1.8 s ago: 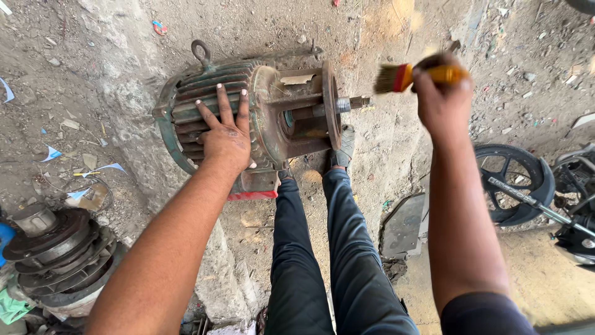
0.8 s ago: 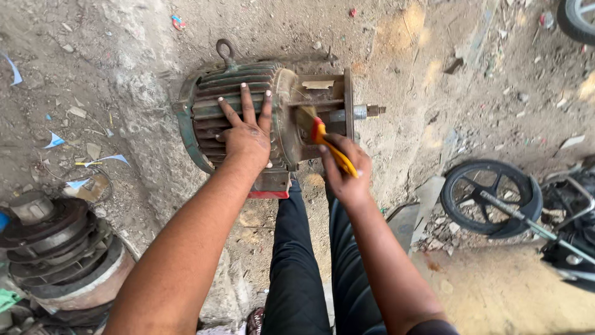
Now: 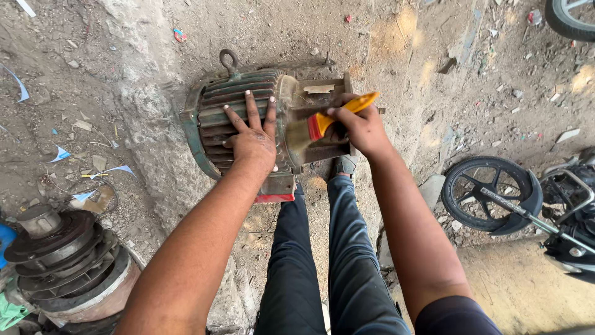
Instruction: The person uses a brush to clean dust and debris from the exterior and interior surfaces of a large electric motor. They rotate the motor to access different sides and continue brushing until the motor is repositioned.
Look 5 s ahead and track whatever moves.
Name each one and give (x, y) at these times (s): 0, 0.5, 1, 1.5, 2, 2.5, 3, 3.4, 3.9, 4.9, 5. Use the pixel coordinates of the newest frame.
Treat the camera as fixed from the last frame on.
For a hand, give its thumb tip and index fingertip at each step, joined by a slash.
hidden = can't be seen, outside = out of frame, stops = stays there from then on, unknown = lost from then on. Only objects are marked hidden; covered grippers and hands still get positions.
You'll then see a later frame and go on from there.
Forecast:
yellow-handled paintbrush: (329, 119) (329, 93) (327, 74) (314, 58) (308, 60) (267, 70) (299, 68) (268, 79) (259, 67) (284, 55) (280, 61)
left hand: (262, 142)/(270, 99) (265, 141)/(273, 97) (272, 140)/(274, 101) (266, 147)/(271, 114) (262, 151)/(270, 117) (264, 149)/(273, 117) (275, 148)/(280, 114) (276, 147)/(282, 112) (280, 148)/(282, 110) (289, 139)/(289, 98) (317, 158)/(292, 106)
right hand: (334, 107)/(334, 106) (331, 89)/(331, 86) (324, 74)/(323, 70) (311, 57)/(310, 59) (300, 57)/(305, 64) (268, 67)/(270, 65) (271, 77)/(275, 74) (264, 70)/(265, 70) (264, 79)/(267, 73) (280, 54)/(281, 51) (278, 59)/(278, 54)

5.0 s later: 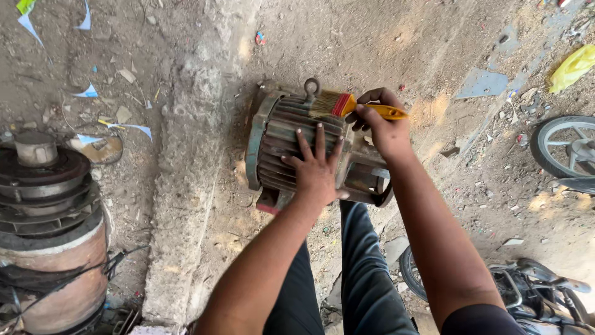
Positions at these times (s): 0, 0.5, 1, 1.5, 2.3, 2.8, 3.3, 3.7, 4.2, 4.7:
yellow-handled paintbrush: (357, 108) (296, 131) (283, 161) (314, 161) (295, 170) (441, 136) (410, 130) (394, 130) (403, 132) (402, 149)
large green ribbed electric motor: (314, 152) (314, 152) (314, 152) (314, 152) (314, 152) (314, 152) (321, 156) (309, 152) (309, 152) (313, 166)
left hand: (344, 195)/(339, 143) (356, 171)/(347, 150) (360, 174)/(353, 161) (364, 200)/(354, 169) (355, 242)/(337, 208) (323, 220)/(316, 201) (274, 97)/(261, 105) (259, 97)/(249, 104) (278, 88)/(259, 91) (279, 112)/(262, 115)
right hand: (357, 106)/(357, 102) (296, 137)/(294, 131) (287, 150)/(285, 146) (311, 168)/(313, 162) (289, 186)/(291, 179) (425, 130)/(424, 127) (389, 135)/(407, 145) (380, 136)/(380, 141) (382, 136)/(383, 140) (387, 151)/(390, 144)

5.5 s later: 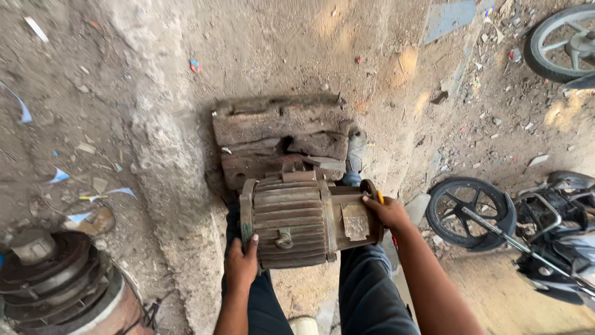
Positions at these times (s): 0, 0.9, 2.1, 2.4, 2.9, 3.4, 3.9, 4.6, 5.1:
yellow-handled paintbrush: (388, 221) (389, 197) (380, 184) (387, 215) (387, 215) (381, 233) (386, 232) (378, 199) (393, 230)
large green ribbed electric motor: (302, 221) (301, 163) (293, 164) (292, 188) (296, 202) (295, 216) (294, 210) (295, 167) (288, 159)
left hand: (256, 237)/(246, 245) (247, 193)/(236, 199) (238, 131)/(224, 141) (240, 180)/(226, 190) (244, 201)/(234, 211) (248, 223)/(243, 233) (243, 227)/(236, 235) (246, 214)/(245, 209) (244, 191)/(223, 171)
right hand: (367, 201)/(375, 208) (372, 168)/(378, 167) (363, 146)/(371, 154) (366, 188)/(371, 188) (363, 190)/(362, 194) (359, 204)/(363, 201) (366, 204)/(366, 198) (358, 179)/(361, 173) (384, 220)/(390, 219)

